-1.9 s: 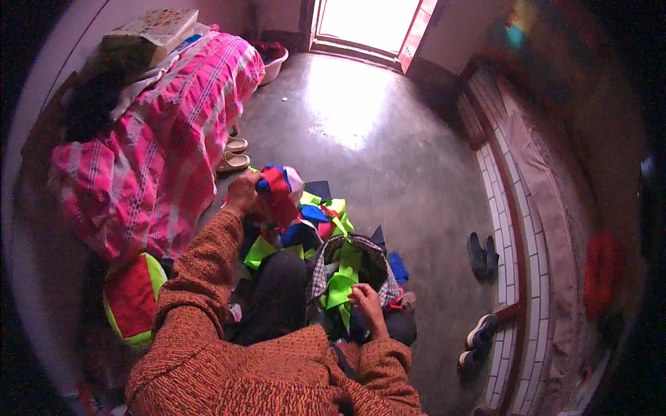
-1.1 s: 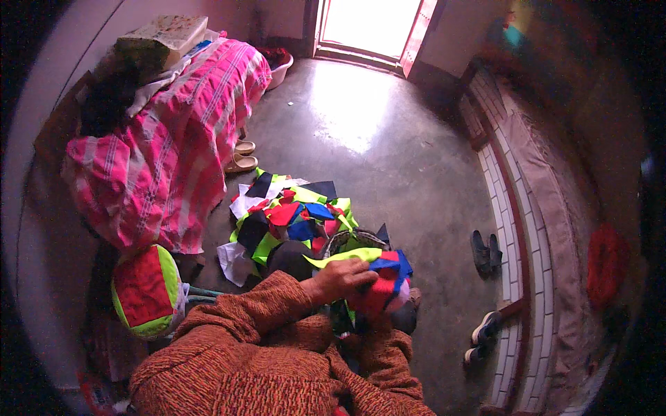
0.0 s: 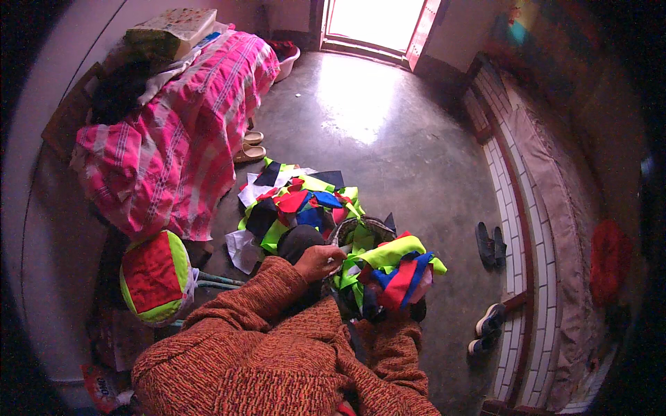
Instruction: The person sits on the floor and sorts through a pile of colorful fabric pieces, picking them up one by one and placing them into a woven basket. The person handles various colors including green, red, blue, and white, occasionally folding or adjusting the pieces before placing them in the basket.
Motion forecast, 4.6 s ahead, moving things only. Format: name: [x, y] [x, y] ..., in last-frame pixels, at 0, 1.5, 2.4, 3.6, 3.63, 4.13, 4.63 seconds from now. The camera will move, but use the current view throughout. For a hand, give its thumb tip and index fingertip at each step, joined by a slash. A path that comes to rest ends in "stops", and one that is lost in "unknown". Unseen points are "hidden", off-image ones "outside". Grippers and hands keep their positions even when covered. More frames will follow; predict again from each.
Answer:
bunch of multicolored fabric scraps: [400, 272] [403, 272] [402, 271] [320, 229] [318, 230] [301, 246] [297, 247]
dark green fabric piece: hidden hidden hidden [324, 243] [320, 244] [286, 255] [292, 255]
pale gray fabric piece: hidden hidden hidden [331, 217] [331, 217] [310, 237] [311, 243]
left hand: [343, 263]/[345, 257] [252, 370]/[165, 307] [276, 282]/[174, 232] [311, 226]/[340, 225] [307, 225]/[335, 224] [266, 220]/[287, 218] [291, 232]/[311, 232]
right hand: [383, 263]/[400, 251] [381, 266]/[405, 251] [382, 258]/[403, 245] [311, 262]/[343, 225] [311, 262]/[341, 226] [340, 255]/[350, 234] [326, 252]/[327, 245]

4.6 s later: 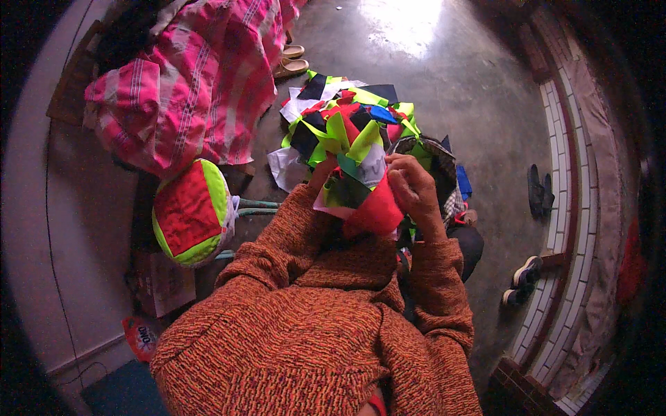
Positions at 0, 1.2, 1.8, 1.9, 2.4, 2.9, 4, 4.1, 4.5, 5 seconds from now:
bunch of multicolored fabric scraps: [356, 168] [354, 156] [355, 152] [356, 154] [351, 165] [357, 167] [359, 172] [359, 172] [354, 169] [364, 172]
pink and red fabric pieces: [369, 210] [383, 199] [365, 200] [359, 209] [461, 220] [410, 206] stops
dark green fabric piece: [349, 179] [374, 162] [384, 165] [385, 170] [375, 180] [380, 182] [437, 203] [398, 219] stops
pale gray fabric piece: [373, 164] hidden [365, 134] [368, 135] [361, 136] [371, 142] [379, 160] [378, 159] [383, 172] [403, 189]
left hand: [348, 150]/[371, 151] [332, 147]/[343, 144] [332, 146]/[349, 147] [331, 148]/[348, 149] [320, 151]/[339, 148] [330, 151]/[343, 148] [330, 152]/[347, 145] [331, 152]/[348, 145] [346, 153]/[363, 152] [349, 150]/[368, 146]
right hand: [391, 176]/[393, 168] [406, 196]/[422, 174] [369, 235]/[384, 237] [366, 252]/[381, 252] [483, 225]/[487, 221] [433, 201]/[447, 180] [465, 195]/[471, 188] [444, 195]/[460, 174] [386, 181]/[386, 166] [437, 172]/[438, 167]

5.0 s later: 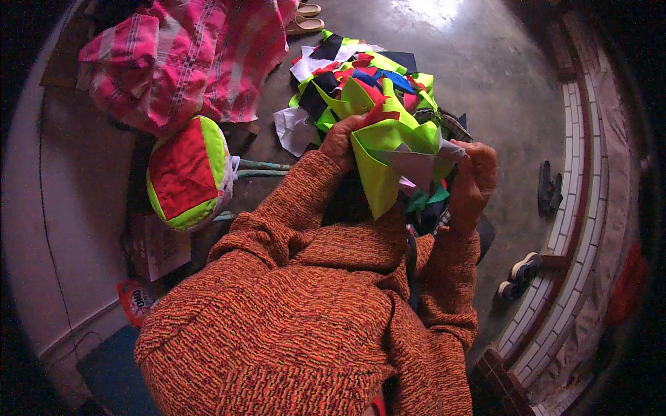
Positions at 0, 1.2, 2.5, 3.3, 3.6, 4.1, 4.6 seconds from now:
bunch of multicolored fabric scraps: [380, 140] [385, 137] [386, 158] [359, 152] [362, 146] stops
small neon green fabric piece: hidden [405, 123] [388, 143] [415, 145] [404, 164] [413, 170] [421, 176]
large neon green fabric piece: hidden hidden hidden [353, 189] [363, 186] [384, 186] [383, 184]
left hand: [365, 115]/[386, 112] [368, 118]/[377, 112] [382, 161]/[380, 129] [341, 163]/[341, 135] [351, 162]/[343, 127] [348, 159]/[343, 137] [352, 156]/[351, 136]
right hand: [462, 153]/[464, 147] [412, 159]/[423, 153] [423, 156]/[411, 145] [426, 134]/[430, 127] [407, 156]/[414, 141] [442, 161]/[454, 161] [406, 220]/[409, 208]

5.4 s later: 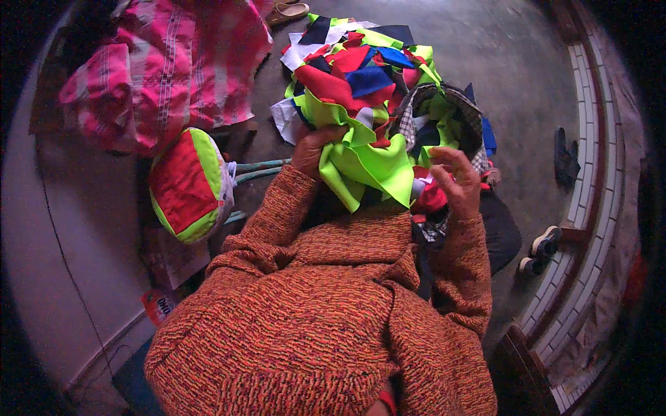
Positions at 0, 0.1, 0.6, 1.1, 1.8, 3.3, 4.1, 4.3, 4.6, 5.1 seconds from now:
bunch of multicolored fabric scraps: [343, 120] [345, 120] [346, 114] [343, 119] [345, 133] [346, 129] [349, 127] [346, 127] [350, 129] [357, 118]
large neon green fabric piece: [377, 166] [378, 166] [370, 159] [420, 183] [532, 160] [448, 148] [448, 144] [456, 134] [442, 128] [427, 159]
red and gray fabric pieces: [331, 92] [334, 92] [332, 87] [338, 104] [345, 118] [342, 112] [332, 124] [329, 122] [343, 115] [355, 107]
left hand: [345, 131]/[349, 112] [348, 130]/[356, 110] [343, 123]/[344, 109] [331, 114]/[343, 105] [330, 113]/[335, 102] [328, 115]/[336, 102] [320, 121]/[336, 114] [321, 120]/[335, 110] [333, 119]/[343, 107] [350, 121]/[353, 108]
right hand: [430, 169]/[436, 149] [406, 182]/[413, 157] [389, 204]/[383, 184] [466, 188]/[457, 167] [560, 176]/[567, 163] [496, 164]/[501, 161] [473, 142]/[477, 140] [464, 130]/[470, 124] [442, 144]/[456, 137] [433, 120]/[437, 100]

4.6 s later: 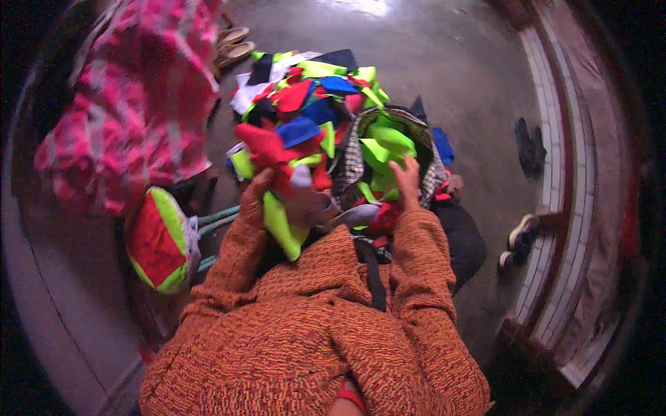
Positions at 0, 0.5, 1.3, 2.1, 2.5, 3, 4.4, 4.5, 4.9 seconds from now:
bunch of multicolored fabric scraps: [286, 177] [290, 166] [293, 172] [300, 190] [300, 191] [299, 187] [303, 188] [302, 189] [320, 176]
large neon green fabric piece: [385, 152] [328, 214] [328, 214] [328, 214] [328, 214] hidden hidden hidden hidden
red and gray fabric pieces: [279, 164] [298, 147] [313, 153] [402, 165] [435, 165] [384, 158] stops
left hand: [268, 171]/[279, 156] [281, 172]/[285, 157] [286, 169]/[293, 156] [285, 166]/[280, 156] [282, 165]/[279, 155] [283, 164]/[280, 155] [289, 167]/[289, 158] [290, 169]/[289, 157] [291, 165]/[290, 151]
right hand: [391, 165]/[404, 155] [360, 156]/[362, 135] [318, 177]/[317, 169] [448, 152]/[434, 138] [474, 152]/[467, 141] [402, 163]/[404, 152] [317, 195]/[321, 169] [322, 190]/[323, 178] [360, 169]/[356, 168]

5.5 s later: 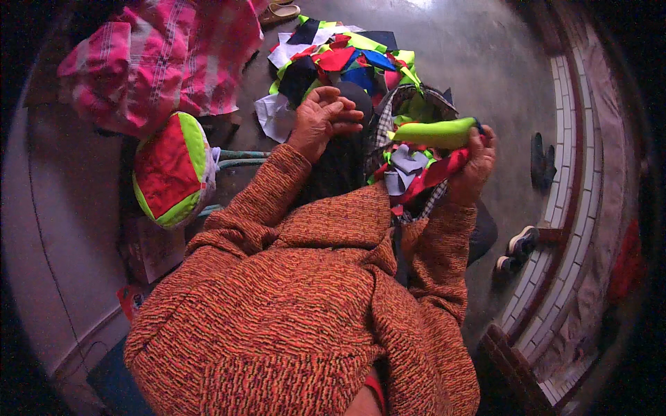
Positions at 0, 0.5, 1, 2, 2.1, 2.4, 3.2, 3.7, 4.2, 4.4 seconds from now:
bunch of multicolored fabric scraps: [437, 144] [415, 157] stops
bunch of red, blue and green fabric scraps: [332, 61] [332, 61] [332, 61] [332, 61] [332, 61] [338, 57] [326, 11] outside [330, 107] [322, 130]
left hand: [340, 101]/[338, 93] [331, 102]/[331, 91] [314, 95]/[316, 88] [317, 75]/[292, 82] [323, 73]/[296, 78] [342, 76]/[316, 75] [322, 26]/[318, 26] [298, 16]/[305, 2] [290, 109]/[311, 92] [279, 127]/[289, 120]
right hand: [472, 131]/[478, 126] [424, 165]/[435, 158] [467, 205]/[481, 192] [461, 230]/[474, 224] [460, 229]/[474, 222] [460, 225]/[473, 217] [453, 218]/[463, 208] [447, 215]/[458, 204] [440, 190]/[458, 173] [428, 161]/[432, 145]

